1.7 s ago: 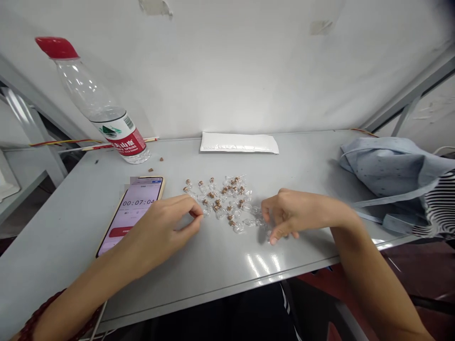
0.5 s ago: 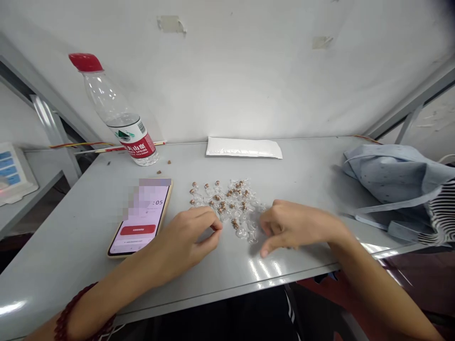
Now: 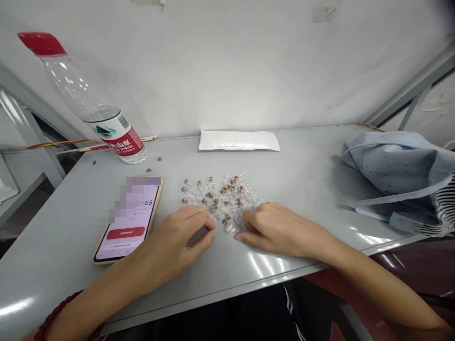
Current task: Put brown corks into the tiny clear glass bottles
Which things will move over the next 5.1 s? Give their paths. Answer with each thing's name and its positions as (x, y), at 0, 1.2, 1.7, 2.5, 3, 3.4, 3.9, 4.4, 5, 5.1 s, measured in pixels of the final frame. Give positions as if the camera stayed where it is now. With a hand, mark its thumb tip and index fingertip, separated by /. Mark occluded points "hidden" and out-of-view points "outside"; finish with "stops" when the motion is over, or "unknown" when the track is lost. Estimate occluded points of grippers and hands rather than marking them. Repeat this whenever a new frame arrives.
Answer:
tiny clear glass bottle: (240, 230) (222, 226) (236, 214) (252, 199) hidden hidden hidden hidden hidden hidden
left hand: (212, 229)/(213, 238) (214, 223)/(221, 230) (214, 233)/(226, 238) (189, 203)/(196, 205) unknown
right hand: (237, 239)/(257, 239) (218, 238)/(221, 247) (217, 246)/(226, 254) (249, 202)/(250, 203) (235, 229)/(237, 225) (243, 225)/(238, 225) (251, 219)/(242, 223) (233, 222)/(228, 221) (224, 234)/(218, 232) (224, 231)/(219, 230)

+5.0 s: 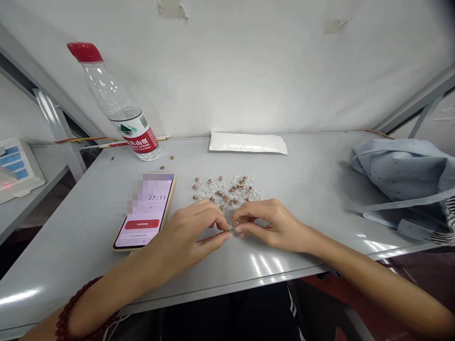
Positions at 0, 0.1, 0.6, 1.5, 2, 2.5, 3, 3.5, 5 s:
tiny clear glass bottle: (233, 226) (234, 227) (236, 227) (238, 237) (235, 196) hidden hidden hidden hidden
left hand: (226, 229)/(225, 235) (227, 230)/(225, 238) (231, 232)/(226, 238) (248, 242)/(226, 248) (176, 234)/(178, 233) (191, 223)/(189, 228) (203, 213)/(199, 218) (223, 215)/(223, 218) (214, 197)/(210, 197)
right hand: (235, 229)/(229, 227) (236, 227)/(230, 226) (244, 224)/(234, 233) (242, 236)/(243, 244) (244, 196)/(236, 197) (264, 198)/(267, 199) (271, 201)/(274, 205) (245, 212)/(238, 212) (280, 223)/(291, 212)

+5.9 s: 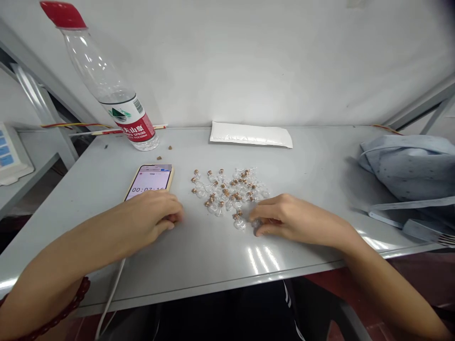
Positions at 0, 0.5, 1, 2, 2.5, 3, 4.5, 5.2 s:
tiny clear glass bottle: (255, 224) (250, 211) (233, 222) (240, 232) (240, 180) hidden hidden hidden
right hand: (255, 232)/(251, 230) (251, 217)/(250, 219) (237, 225)/(232, 223) (239, 244)/(248, 236) (245, 180)/(242, 178) (269, 180)/(265, 182) (235, 222)/(232, 234) (233, 157)/(231, 158)

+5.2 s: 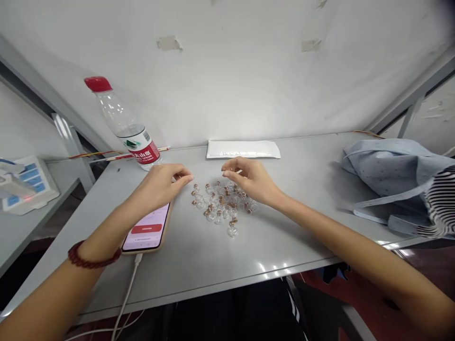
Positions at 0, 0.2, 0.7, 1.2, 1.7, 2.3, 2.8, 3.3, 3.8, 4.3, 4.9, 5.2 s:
left hand: (195, 177)/(192, 184) (197, 184)/(198, 183) (202, 194)/(205, 200) (205, 195)/(208, 201) (225, 198)/(230, 196) (208, 196)/(204, 196) (184, 198)/(194, 198) unknown
right hand: (225, 171)/(224, 171) (227, 181)/(223, 182) (228, 192)/(223, 195) (223, 195)/(214, 191) (224, 200)/(214, 199) (225, 194)/(225, 197) (226, 197)/(223, 201) (225, 195)/(222, 196) (219, 208)/(211, 206) (226, 196)/(219, 195) (219, 211)/(212, 199) (220, 207)/(214, 210)

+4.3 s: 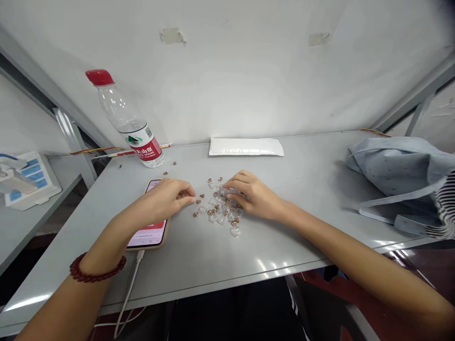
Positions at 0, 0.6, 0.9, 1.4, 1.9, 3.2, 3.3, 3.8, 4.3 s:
left hand: (198, 199)/(195, 205) (204, 211)/(200, 218) (209, 211)/(203, 219) (209, 197)/(206, 195) (214, 199)/(216, 195) (191, 184)/(187, 189) (199, 187)/(194, 190) (206, 201)/(208, 191) (212, 220)/(211, 218)
right hand: (229, 193)/(222, 192) (222, 208)/(215, 196) (223, 204)/(217, 207) (231, 191)/(225, 194) (230, 192)/(227, 195) (232, 188)/(230, 193) (231, 190)/(228, 193) (230, 194)/(225, 195) (226, 199)/(220, 198)

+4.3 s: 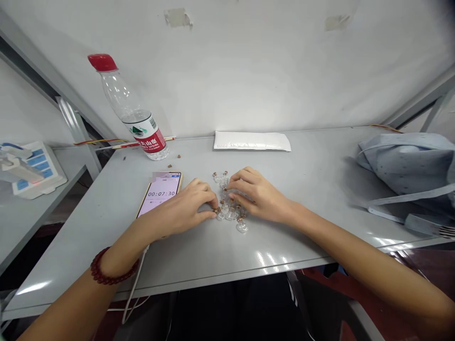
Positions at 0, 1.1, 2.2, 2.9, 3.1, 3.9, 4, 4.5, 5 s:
left hand: (216, 215)/(215, 213) (221, 204)/(215, 208) (219, 201)/(217, 204) (225, 211)/(220, 217) (223, 207)/(219, 210) (213, 205)/(213, 209) (213, 204)/(215, 206) (231, 209)/(225, 214) (213, 207)/(210, 211)
right hand: (231, 195)/(225, 193) (234, 191)/(232, 190) (228, 200)/(222, 199) (233, 195)/(223, 197) (234, 198)/(224, 203) (231, 200)/(224, 196) (235, 205)/(225, 201) (232, 207)/(230, 212) (238, 209)/(230, 207)

